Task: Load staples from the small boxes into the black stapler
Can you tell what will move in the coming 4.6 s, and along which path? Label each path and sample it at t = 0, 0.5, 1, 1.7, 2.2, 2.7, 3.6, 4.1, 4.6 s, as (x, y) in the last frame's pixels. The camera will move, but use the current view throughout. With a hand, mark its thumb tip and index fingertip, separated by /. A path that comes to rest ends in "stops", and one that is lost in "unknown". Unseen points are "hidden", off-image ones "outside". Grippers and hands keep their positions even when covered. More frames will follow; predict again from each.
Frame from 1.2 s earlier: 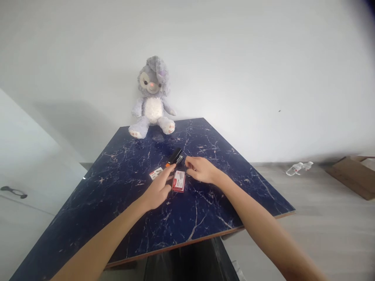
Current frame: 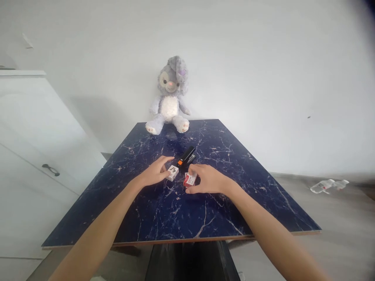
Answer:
black stapler with orange tip: (186, 157) (186, 157) (184, 154) (188, 164) (183, 164) (182, 163) (182, 164) (184, 162) (233, 151)
white staple box with black picture: (172, 173) (170, 169) (169, 165) (174, 157) (175, 156) (175, 156) (175, 157) (177, 156) (225, 146)
red and white staple box: (190, 180) (181, 183) (172, 178) (175, 169) (175, 167) (174, 165) (175, 167) (176, 167) (226, 155)
red and white staple box: (188, 185) (180, 186) (172, 187) (175, 176) (175, 174) (174, 173) (175, 175) (176, 173) (225, 161)
left hand: (171, 171)/(176, 158) (171, 175)/(175, 160) (170, 170)/(168, 155) (176, 180)/(174, 157) (178, 179)/(177, 157) (176, 177)/(176, 170) (177, 182)/(173, 155) (179, 178)/(182, 165) (227, 166)/(228, 152)
right hand: (190, 190)/(192, 175) (180, 193)/(181, 180) (182, 155)/(187, 148) (187, 165)/(187, 150) (183, 164)/(186, 159) (181, 164)/(187, 161) (182, 163)/(188, 164) (185, 163)/(190, 164) (234, 152)/(236, 154)

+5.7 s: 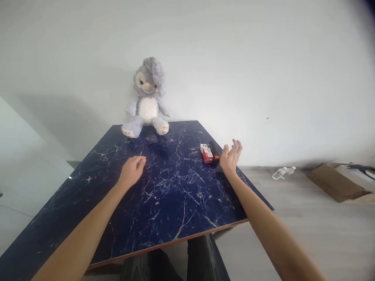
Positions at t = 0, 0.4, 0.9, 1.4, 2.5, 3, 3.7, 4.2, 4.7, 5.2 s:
black stapler with orange tip: (214, 152) (214, 150) (211, 153) (211, 146) (213, 151) (213, 151) (202, 150) (196, 149) (132, 160) (131, 158)
white staple box with black picture: (204, 148) (204, 148) (203, 147) (202, 148) (201, 147) (201, 147) (201, 147) (187, 149) (136, 151) (137, 149)
red and white staple box: (207, 155) (207, 155) (204, 155) (202, 153) (206, 154) (206, 154) (204, 155) (191, 156) (131, 155) (129, 153)
red and white staple box: (208, 160) (208, 160) (208, 160) (208, 160) (208, 160) (208, 160) (198, 161) (192, 162) hidden hidden
left hand: (144, 160)/(146, 159) (151, 163)/(153, 162) (153, 167)/(156, 165) (155, 168)/(157, 167) (160, 175)/(160, 164) unknown
right hand: (228, 146)/(233, 138) (216, 150)/(221, 146) (209, 153)/(210, 148) (205, 155)/(204, 153) (161, 169)/(161, 159) (163, 169)/(162, 161) (208, 141)/(213, 138) (193, 146)/(197, 148) (139, 155)/(141, 154) (145, 162)/(141, 154)

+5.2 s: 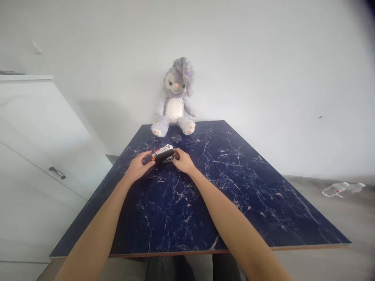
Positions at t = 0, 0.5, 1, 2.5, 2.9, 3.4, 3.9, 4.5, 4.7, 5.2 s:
black stapler with orange tip: (165, 156) (163, 158) (164, 158) (166, 156) (166, 156) (166, 156) (166, 156) (166, 156) (165, 159) (172, 160)
red and white staple box: (161, 151) (159, 151) (159, 151) (163, 154) (171, 159) (175, 162) (174, 168) (146, 163) (152, 159) (157, 156)
left hand: (154, 162)/(152, 152) (150, 160)/(152, 159) (149, 159)/(152, 156) (156, 152)/(158, 147) (166, 159)/(167, 156) (170, 161)/(171, 159) (175, 168)/(176, 158) (143, 161)/(146, 158) (154, 162)/(156, 153) (157, 161)/(159, 154)
right hand: (175, 161)/(171, 152) (171, 163)/(171, 159) (181, 162)/(175, 158) (190, 155)/(189, 154) (189, 153)/(188, 151) (183, 157)/(184, 154) (180, 159)/(177, 158) (181, 166)/(184, 153) (179, 165)/(183, 151) (184, 150)/(184, 146)

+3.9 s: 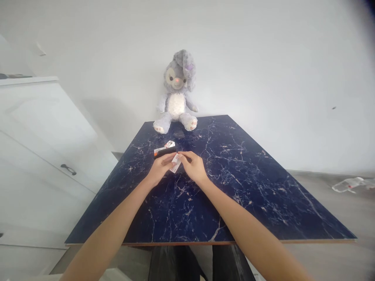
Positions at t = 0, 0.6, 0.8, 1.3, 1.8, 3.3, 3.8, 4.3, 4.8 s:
black stapler with orange tip: (165, 152) (165, 152) (167, 155) (173, 155) (175, 156) stops
white staple box with black picture: (170, 144) (170, 144) (170, 144) (170, 144) (167, 151) (173, 153) (173, 153) (173, 153) hidden
red and white staple box: (175, 163) (148, 159) (154, 155) (159, 153) (155, 153) (163, 158) (165, 155) (166, 154) (168, 154)
red and white staple box: (159, 150) (159, 150) (159, 150) (159, 150) (159, 150) (159, 150) (159, 150) (167, 164) (166, 163)
left hand: (176, 164)/(177, 153) (145, 157)/(148, 154) (156, 158)/(157, 150) (158, 157)/(161, 150) (154, 156)/(154, 151) (156, 159)/(156, 153) (161, 160)/(161, 157) (163, 164)/(164, 155) (167, 156)/(166, 153)
right hand: (180, 155)/(177, 153) (182, 162)/(186, 148) (180, 161)/(185, 147) (185, 146)/(185, 142) (170, 149)/(168, 150) (188, 161)/(182, 152) (187, 161)/(182, 153) (187, 161)/(182, 153) (187, 156)/(183, 147)

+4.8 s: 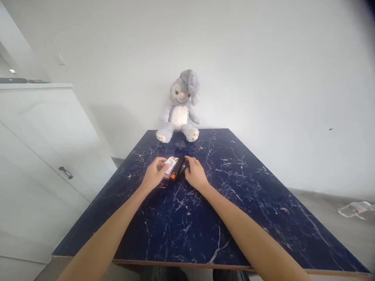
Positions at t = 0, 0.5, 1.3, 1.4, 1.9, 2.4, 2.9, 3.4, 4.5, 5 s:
black stapler with orange tip: (178, 169) (177, 169) (173, 163) (173, 163) (170, 163) (174, 159) (186, 171) (196, 185) (196, 188) (196, 188)
red and white staple box: (170, 164) (182, 169) (176, 176) (176, 174) (168, 179) (172, 171) (176, 187) (181, 203) stops
red and white staple box: (168, 173) hidden hidden hidden hidden hidden hidden (186, 182) (181, 184) (181, 184)
red and white staple box: hidden (173, 160) (170, 157) (171, 157) (165, 157) (169, 155) (182, 163) (190, 173) stops
left hand: (169, 166)/(168, 163) (171, 170)/(174, 167) (166, 170)/(167, 160) (166, 168)/(166, 158) (162, 163)/(161, 156) (176, 171)/(166, 150) (183, 179)/(181, 162) (182, 182)/(185, 173) (175, 179)/(179, 173) (176, 177)/(181, 176)
right hand: (189, 167)/(185, 158) (186, 163)/(185, 164) (182, 170)/(183, 171) (182, 172)/(182, 173) (190, 168)/(189, 164) (207, 169)/(205, 166) (206, 166)/(204, 165) (203, 179)/(196, 175) (203, 183)/(195, 169) (203, 176)/(201, 172)

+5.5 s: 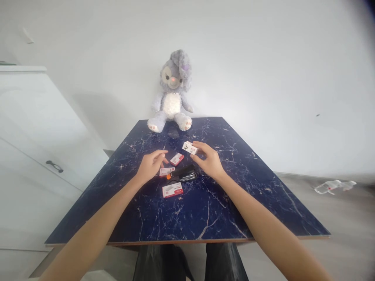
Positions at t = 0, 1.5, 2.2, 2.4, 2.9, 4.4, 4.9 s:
white staple box with black picture: (190, 148) (169, 150) (182, 164) stops
red and white staple box: (172, 190) (169, 191) (169, 196) (170, 200) (176, 163) (168, 156) (172, 159)
left hand: (165, 155)/(168, 152) (166, 154)/(164, 148) (170, 159)/(175, 161) (168, 158)/(173, 159) (166, 160)/(173, 154) (165, 155)/(165, 152) (168, 157)/(168, 157)
right hand: (193, 155)/(191, 145) (175, 187)/(174, 185) (176, 200)/(166, 204) (178, 203)/(167, 203) (181, 172)/(175, 161) (189, 161)/(186, 156) (190, 161)/(187, 161)

